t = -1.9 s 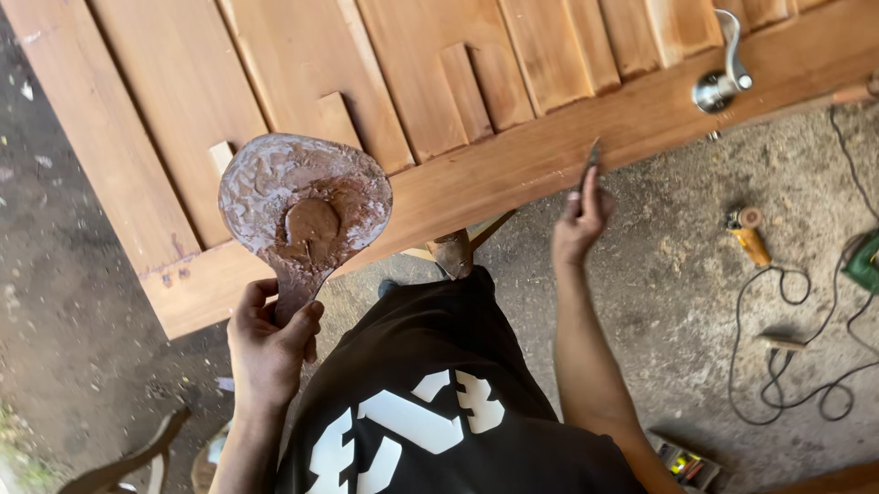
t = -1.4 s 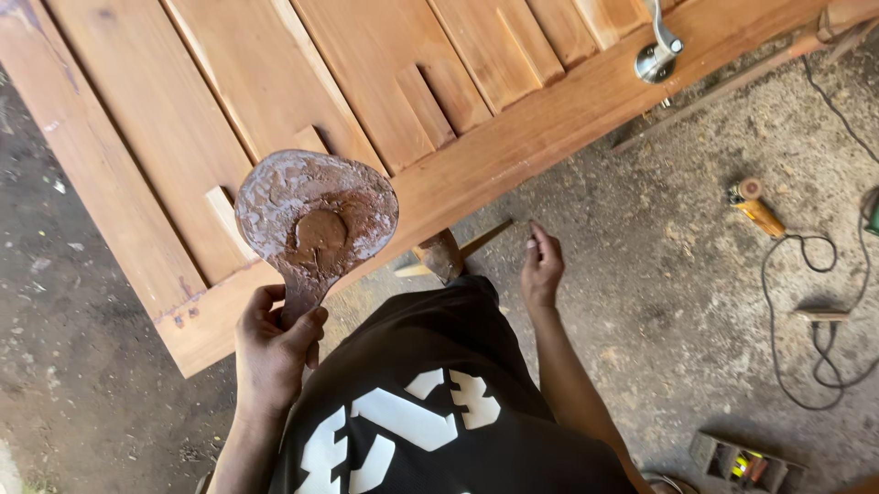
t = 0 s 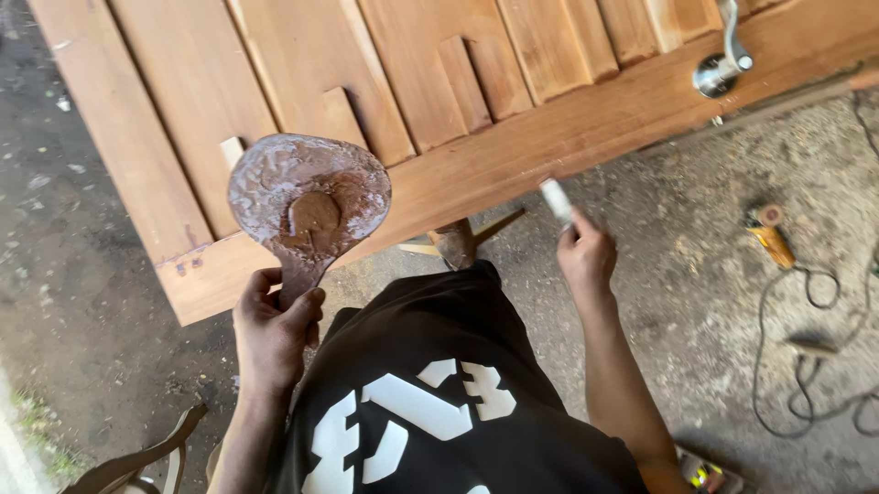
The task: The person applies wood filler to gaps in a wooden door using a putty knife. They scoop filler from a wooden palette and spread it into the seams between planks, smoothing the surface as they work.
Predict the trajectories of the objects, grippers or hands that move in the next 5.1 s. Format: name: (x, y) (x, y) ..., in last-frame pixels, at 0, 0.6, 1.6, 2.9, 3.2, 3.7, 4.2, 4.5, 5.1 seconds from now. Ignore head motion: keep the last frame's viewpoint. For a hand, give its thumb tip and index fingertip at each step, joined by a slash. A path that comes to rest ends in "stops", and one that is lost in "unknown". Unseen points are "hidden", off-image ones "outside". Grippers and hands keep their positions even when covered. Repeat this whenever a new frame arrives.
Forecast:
wooden paddle palette with brown filler: (309, 210) (290, 235) (301, 232) (311, 238) (316, 239) (315, 241) (313, 236) (313, 243) (313, 247)
small metal putty knife: (562, 209) (392, 116) (403, 163) (397, 136) (383, 114) (390, 110) (411, 91) (398, 87) (405, 130)
left hand: (318, 293)/(302, 276) (316, 309)/(299, 300) (336, 305)/(320, 301) (349, 309)/(330, 305) (354, 311)/(332, 305) (354, 311)/(335, 307) (353, 310)/(333, 307) (352, 313)/(334, 311) (348, 318)/(329, 312)
right hand: (568, 227)/(573, 206) (410, 128)/(398, 114) (419, 178)/(414, 167) (404, 142)/(399, 128) (399, 126)/(394, 114) (397, 125)/(392, 112) (428, 98)/(408, 73) (423, 88)/(398, 81) (436, 129)/(414, 123)

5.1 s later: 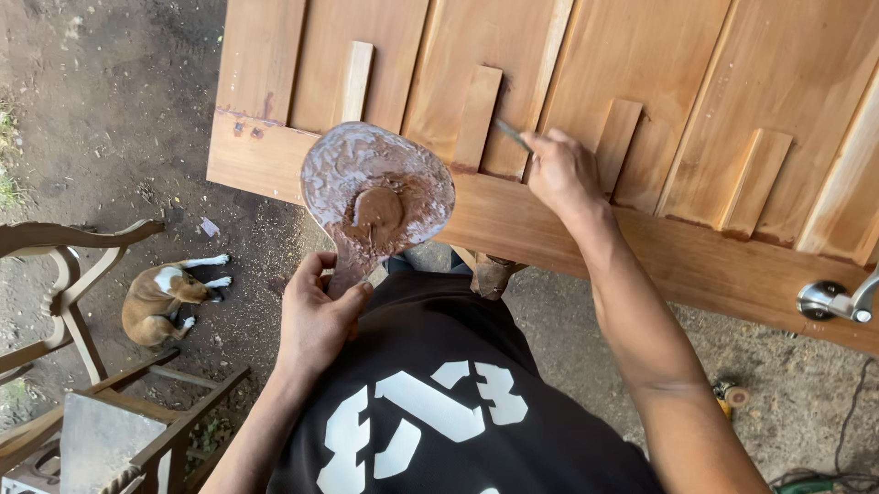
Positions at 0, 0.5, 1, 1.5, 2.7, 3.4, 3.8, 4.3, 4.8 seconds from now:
wooden paddle palette with brown filler: (375, 198) (396, 190) (407, 183) (357, 185) (359, 178) (348, 183) (357, 185) (367, 181) (351, 177)
small metal putty knife: (516, 136) (514, 189) (434, 231) (521, 175) (517, 173) (510, 147) (533, 119) (515, 157) (534, 129)
left hand: (366, 283)/(350, 264) (383, 279)/(366, 256) (394, 276)/(373, 250) (356, 277)/(338, 261) (362, 271)/(342, 254) (353, 274)/(336, 259) (361, 276)/(342, 261) (367, 275)/(346, 257) (357, 270)/(339, 257)
right hand: (544, 155)/(529, 135) (535, 201)/(522, 185) (472, 252)/(450, 228) (537, 190)/(531, 175) (552, 179)/(526, 175) (539, 128)/(525, 140) (553, 120)/(531, 118) (546, 169)/(524, 154) (553, 147)/(541, 135)

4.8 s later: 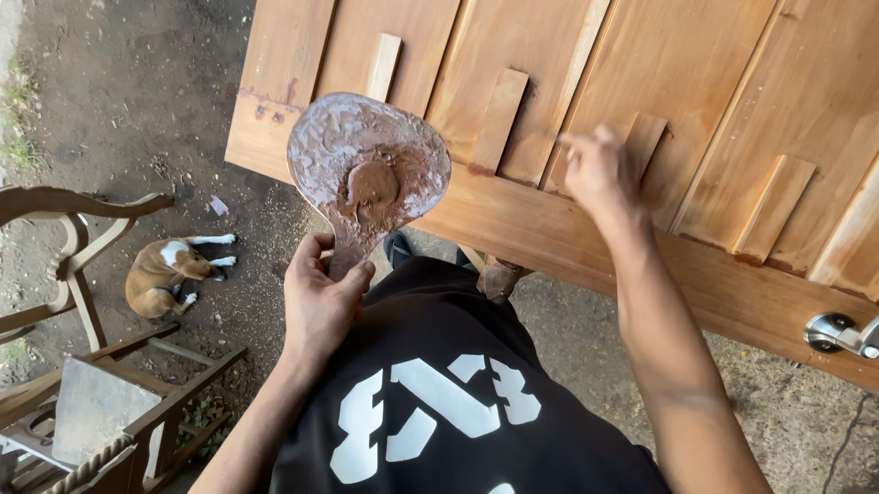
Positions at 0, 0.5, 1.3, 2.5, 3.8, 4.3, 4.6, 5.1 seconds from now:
wooden paddle palette with brown filler: (368, 170) (364, 172) (350, 168) (341, 157) (242, 83) (227, 115) (238, 117) (350, 149)
small metal putty knife: (554, 136) (558, 89) (526, 179) (410, 210) hidden (497, 279) (480, 268) (460, 263)
left hand: (367, 263)/(350, 248) (364, 266)/(346, 249) (355, 261)/(336, 249) (328, 239)/(315, 220) (290, 169)/(267, 160) (278, 189)/(256, 186) (284, 191)/(266, 187) (365, 226)/(345, 210)
right hand: (571, 155)/(560, 142) (583, 107)/(568, 88) (563, 186)/(537, 176) (429, 228)/(421, 207) unknown

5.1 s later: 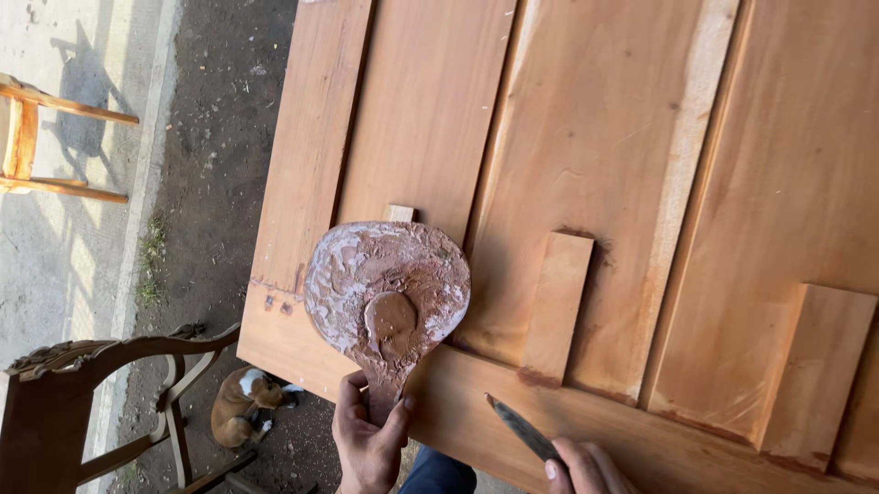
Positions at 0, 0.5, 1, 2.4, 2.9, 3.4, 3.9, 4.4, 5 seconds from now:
wooden paddle palette with brown filler: (387, 302) (406, 310) (446, 309) (290, 282) (288, 310) (296, 318) (296, 331) (299, 321) (304, 312)
small metal putty knife: (536, 442) (529, 437) (576, 435) (488, 377) (499, 287) (486, 241) (470, 260) (468, 270) (476, 278)
left hand: (406, 398)/(384, 375) (417, 399)/(394, 374) (448, 398)/(425, 370) (285, 379)/(272, 358) (272, 410)/(264, 386) (278, 427)/(269, 403) (280, 438)/(273, 415) (281, 427)/(273, 403) (291, 418)/(282, 392)
right hand: (557, 455)/(557, 442) (543, 448)/(545, 426) (590, 443)/(595, 431) (501, 406)/(499, 381) (514, 311)/(512, 291) (503, 272)/(501, 247) (480, 287)/(485, 272) (474, 314)/(483, 308) (481, 305)/(482, 276)

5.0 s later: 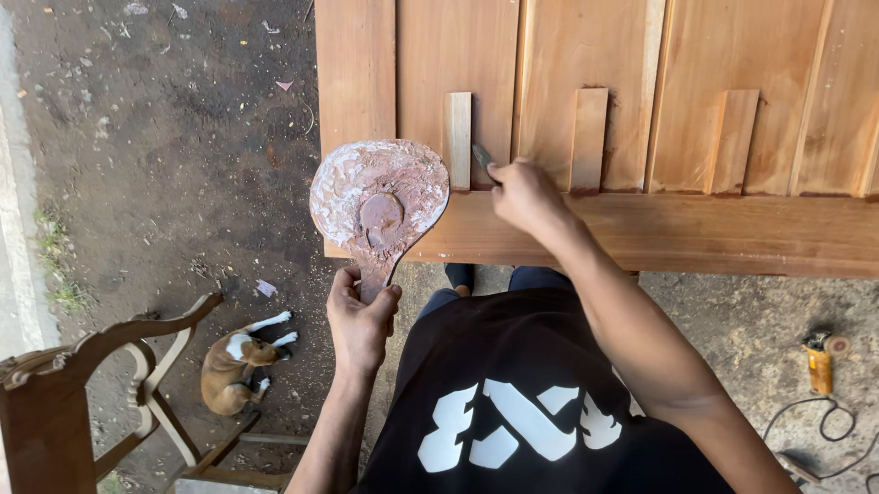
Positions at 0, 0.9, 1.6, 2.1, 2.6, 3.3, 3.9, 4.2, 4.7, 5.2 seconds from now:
wooden paddle palette with brown filler: (379, 206) (382, 213) (386, 211) (379, 210) (373, 221) (382, 209) (417, 199) (414, 205) (352, 211) (359, 213)
small metal putty knife: (488, 163) (505, 136) (497, 184) (511, 174) (518, 88) (512, 116) (476, 218) (491, 213) (526, 144) (503, 158)
left hand: (396, 287)/(376, 274) (402, 294)/(383, 283) (405, 287)/(388, 276) (401, 286)/(382, 275) (398, 296)/(378, 288) (402, 287)/(384, 275) (429, 284)/(412, 271) (425, 283)/(407, 272) (378, 286)/(360, 274) (384, 287)/(366, 277)
right hand: (496, 182)/(490, 162) (530, 146)/(514, 139) (520, 208)/(505, 188) (529, 173)/(530, 170) (535, 90)/(540, 95) (533, 128)/(520, 124) (507, 238)/(485, 218) (520, 230)/(499, 201) (543, 164)/(526, 139) (518, 192)/(510, 165)

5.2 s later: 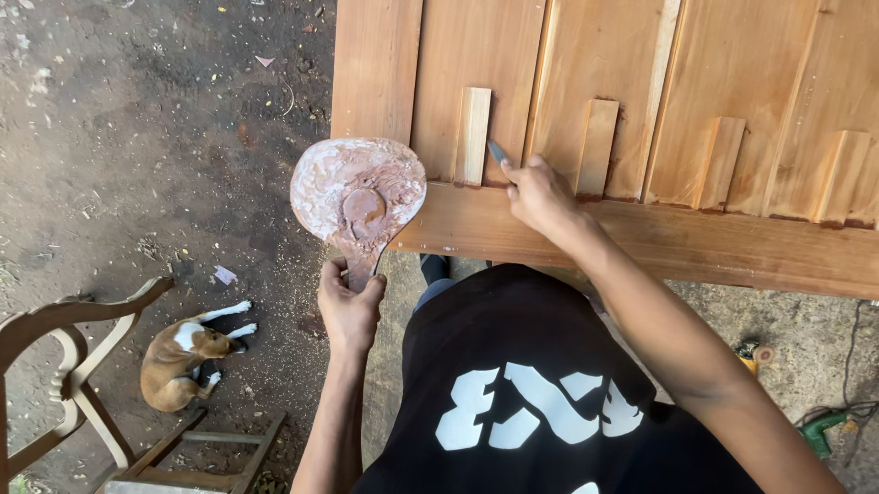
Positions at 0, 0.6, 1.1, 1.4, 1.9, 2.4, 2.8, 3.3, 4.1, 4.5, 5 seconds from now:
wooden paddle palette with brown filler: (358, 200) (367, 189) (363, 193) (356, 199) (370, 196) (370, 200) (359, 200) (339, 204) (308, 219) (300, 232) (393, 190)
small metal putty knife: (503, 159) (508, 193) (527, 145) (523, 144) (537, 106) (531, 116) (505, 188) (497, 188) (447, 172) (437, 171) (476, 226)
left hand: (379, 278)/(360, 267) (386, 266)/(368, 253) (383, 270)/(365, 259) (380, 276)/(361, 264) (388, 273)/(368, 263) (388, 278)/(369, 266) (380, 275)/(363, 264) (364, 278)/(345, 268) (342, 287)/(324, 278) (338, 297)/(320, 291) (413, 268)/(403, 251)
right hand: (515, 193)/(508, 167) (534, 217)/(516, 199) (557, 163)/(525, 149) (544, 150)/(520, 137) (547, 113)/(532, 106) (547, 121)/(530, 114) (525, 199)/(512, 186) (510, 202)/(498, 189) (466, 186)/(450, 170) (453, 188)/(434, 179) (443, 258)/(443, 239)

